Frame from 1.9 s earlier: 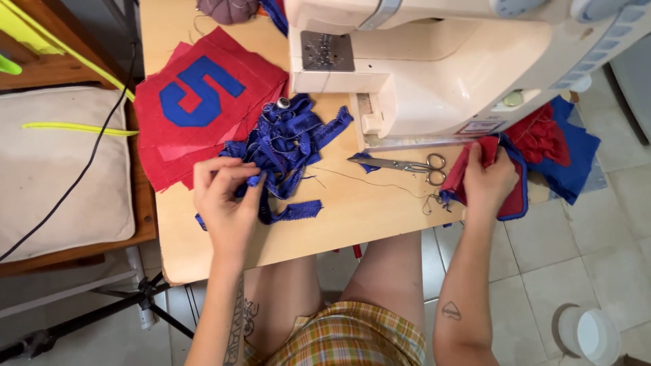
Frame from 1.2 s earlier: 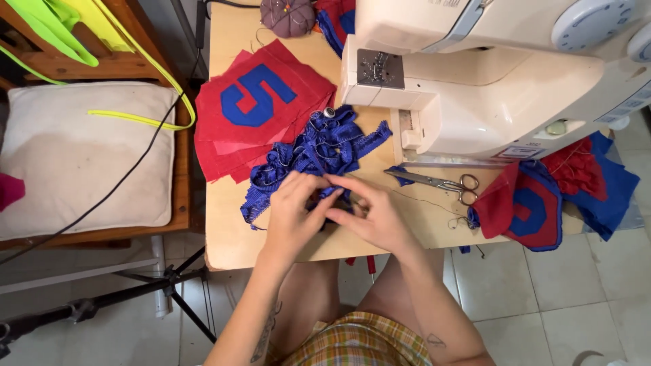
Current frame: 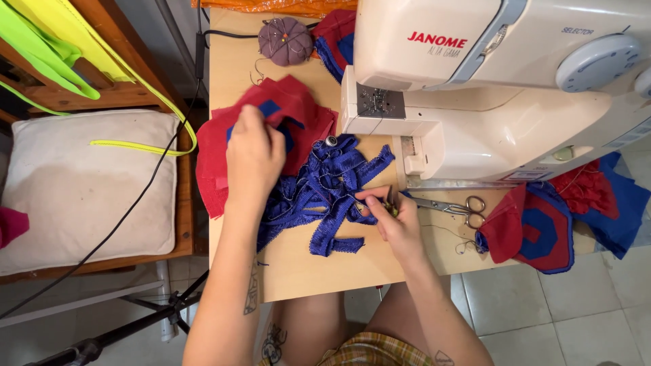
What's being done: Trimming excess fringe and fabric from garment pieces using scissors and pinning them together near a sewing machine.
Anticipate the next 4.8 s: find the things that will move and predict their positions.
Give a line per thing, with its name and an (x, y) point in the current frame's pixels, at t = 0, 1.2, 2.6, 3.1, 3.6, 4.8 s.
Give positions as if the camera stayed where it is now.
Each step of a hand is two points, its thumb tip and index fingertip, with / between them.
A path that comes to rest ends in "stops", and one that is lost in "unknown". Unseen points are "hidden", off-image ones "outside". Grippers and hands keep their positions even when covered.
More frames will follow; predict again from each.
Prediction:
tangled blue fringe trim: (325, 188) (348, 152) (355, 163) stops
red fabric panel with pink lining: (280, 122) (335, 228) (326, 239) (322, 234) stops
yellow-green thread snips: (380, 206) (411, 211) (382, 214) (377, 194) (377, 191) (390, 237)
left hand: (268, 129)/(262, 126) (296, 257)/(276, 185) (291, 225)/(281, 229) (281, 233)/(278, 241) (282, 232)/(279, 239) (283, 241)/(288, 229)
right hand: (370, 198)/(360, 194) (399, 213)/(404, 213) (365, 208)/(372, 206) (353, 198)/(371, 189) (354, 194)/(371, 186) (370, 238)/(379, 227)

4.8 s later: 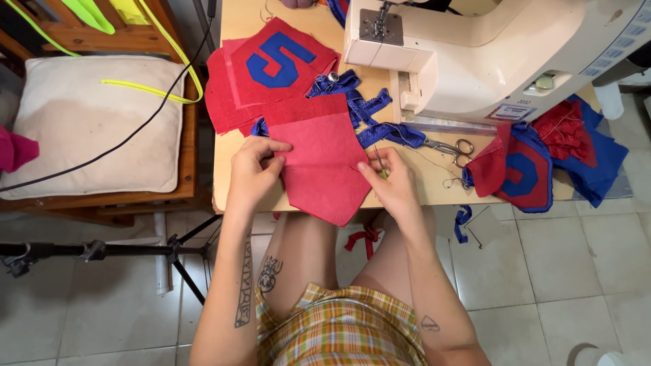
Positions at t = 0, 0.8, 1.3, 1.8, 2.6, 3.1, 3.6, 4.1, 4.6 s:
yellow-green thread snips: (381, 166) (378, 171) (375, 171) (377, 170) (382, 171) (386, 166) (368, 113) (383, 121) (388, 123)
left hand: (281, 159)/(287, 146) (287, 155)/(287, 136) (284, 160)/(276, 129) (280, 133)/(273, 117) (275, 129)/(271, 127) (279, 132)/(267, 121) (287, 133)/(266, 115) (293, 138)/(276, 121) (290, 138)/(287, 129)
right hand: (362, 164)/(371, 158) (354, 184)/(353, 165) (354, 178)/(354, 161) (355, 179)/(355, 162) (359, 178)/(359, 162) (360, 172)/(363, 154) (344, 122)/(352, 114) (358, 117)/(364, 114) (362, 125)/(369, 125)

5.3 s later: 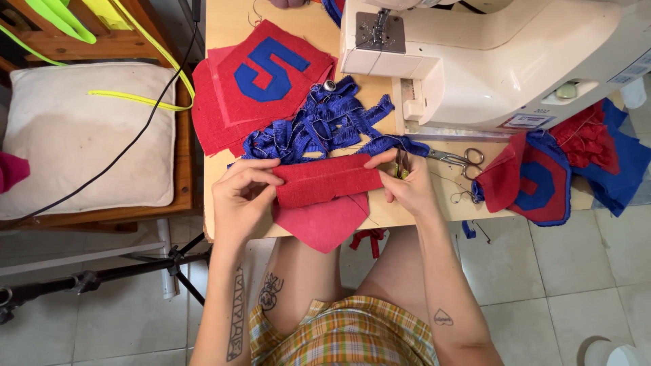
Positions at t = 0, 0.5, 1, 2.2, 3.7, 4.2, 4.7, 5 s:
red fabric panel with pink lining: (322, 197) (322, 198) (321, 192) (320, 195) (320, 186) stops
yellow-green thread snips: (401, 165) (399, 153) (393, 143) (393, 153) (359, 137) (347, 140) (361, 141) (362, 141)
left hand: (280, 184)/(280, 180) (277, 171)/(281, 160) (278, 160)/(282, 152) (281, 161)/(278, 156) (273, 162)/(270, 154) (273, 162)/(269, 157) (266, 160)/(262, 157) (271, 160)/(263, 151)
right hand: (375, 175)/(368, 163) (372, 158)/(370, 153) (364, 148)/(369, 145) (355, 156)/(363, 148) (351, 139)/(353, 136) (345, 143)/(351, 138) stops

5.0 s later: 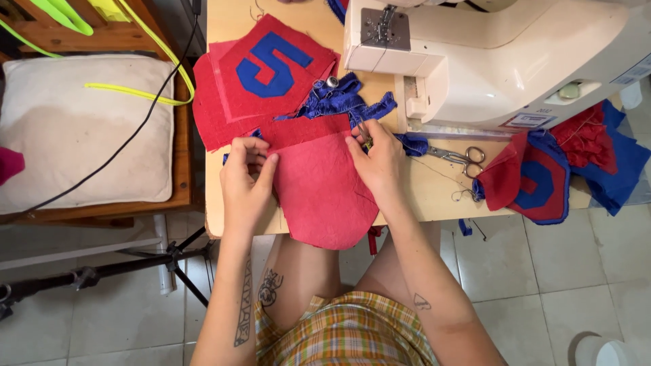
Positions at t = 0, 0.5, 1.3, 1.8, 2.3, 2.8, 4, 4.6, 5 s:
red fabric panel with pink lining: (320, 181) (318, 183) (267, 118) (266, 110) (281, 143) (297, 171) (313, 177) stops
yellow-green thread snips: (365, 137) (347, 145) outside outside (277, 7) (315, 164) (327, 171) (346, 171) (351, 165)
yellow-headed pin: hidden hidden hidden hidden hidden (297, 152) (315, 155) stops
left hand: (274, 156)/(266, 147) (279, 157)/(283, 149) (235, 76)/(233, 59) (234, 68)/(231, 56) (244, 101)/(239, 83) (259, 145)/(238, 133) (304, 165)/(313, 152) (304, 154)/(303, 138) (315, 159)/(307, 139)
right hand: (347, 140)/(355, 137) (338, 143)/(340, 143) outside outside outside (300, 152)/(303, 160) (309, 168)/(312, 176) (322, 166)/(316, 163) (331, 157)/(320, 173)

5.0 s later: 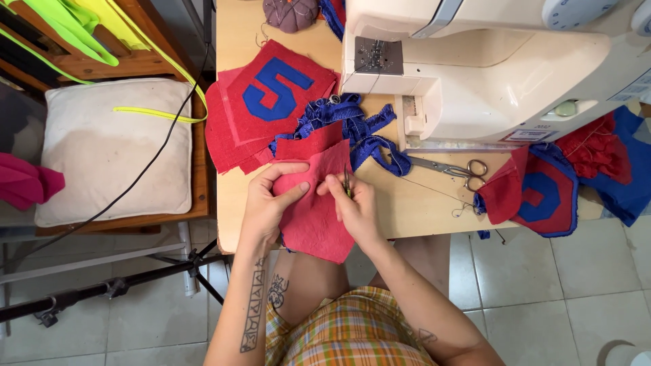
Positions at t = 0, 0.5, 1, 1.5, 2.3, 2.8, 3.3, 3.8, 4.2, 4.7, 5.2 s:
yellow-green thread snips: (348, 184) (353, 180) (351, 180) (351, 178) (345, 177) (343, 178) (342, 176) (341, 177) (341, 177) (384, 180) (393, 184)
yellow-headed pin: (316, 177) (320, 175) (324, 173) (325, 173) (324, 175) (323, 177) (320, 176) (316, 176) (314, 175) (310, 178) (301, 183)
left hand: (311, 182)/(305, 163) (321, 180)/(314, 159) (313, 179)/(304, 162) (308, 178)/(300, 164) (317, 182)/(311, 162) (311, 181)/(306, 164) (308, 180)/(304, 162) (311, 188)/(308, 165) (303, 184)/(301, 160) (291, 182)/(288, 173) (276, 186)/(272, 180)
right hand: (328, 178)/(319, 192) (338, 170)/(327, 194) (337, 167)/(327, 192) (337, 166)/(321, 191) (327, 161)/(323, 191) (323, 166)/(319, 193) (326, 163)/(319, 190) (324, 164)/(321, 193) (323, 165)/(324, 182) (388, 180)/(388, 168) (360, 169)/(343, 158)

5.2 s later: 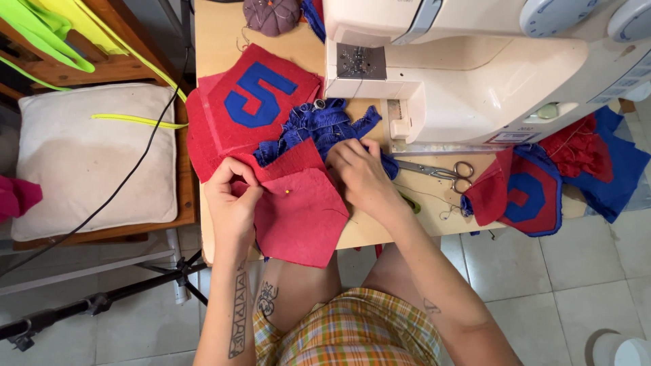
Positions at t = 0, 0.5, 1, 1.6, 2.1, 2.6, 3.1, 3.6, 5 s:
tangled blue fringe trim: (328, 128) (363, 134) (358, 129) (364, 124) (324, 116) (336, 120) (338, 129) (340, 130) (339, 135)
red fabric panel with pink lining: (296, 205) (311, 174) (308, 166) (320, 173) (301, 170) (306, 165) (306, 171) stops
yellow-headed pin: (286, 191) (308, 154) (306, 150) (297, 151) (288, 151) (293, 152) (293, 160) stops
left hand: (260, 195)/(255, 190) (278, 147)/(276, 125) (282, 142)/(283, 100) (334, 144)/(335, 121) (302, 141)/(302, 129) (315, 133)/(321, 92) (311, 143)/(326, 88) (313, 143)/(326, 95) (315, 147)/(327, 108)
right hand: (346, 173)/(329, 163) (374, 138)/(384, 132) (334, 150)/(338, 141) (339, 154)/(351, 158) (337, 114)/(335, 94) (343, 124)/(356, 124) (358, 133)/(353, 132) (340, 121)/(359, 133) (342, 126)/(337, 123)

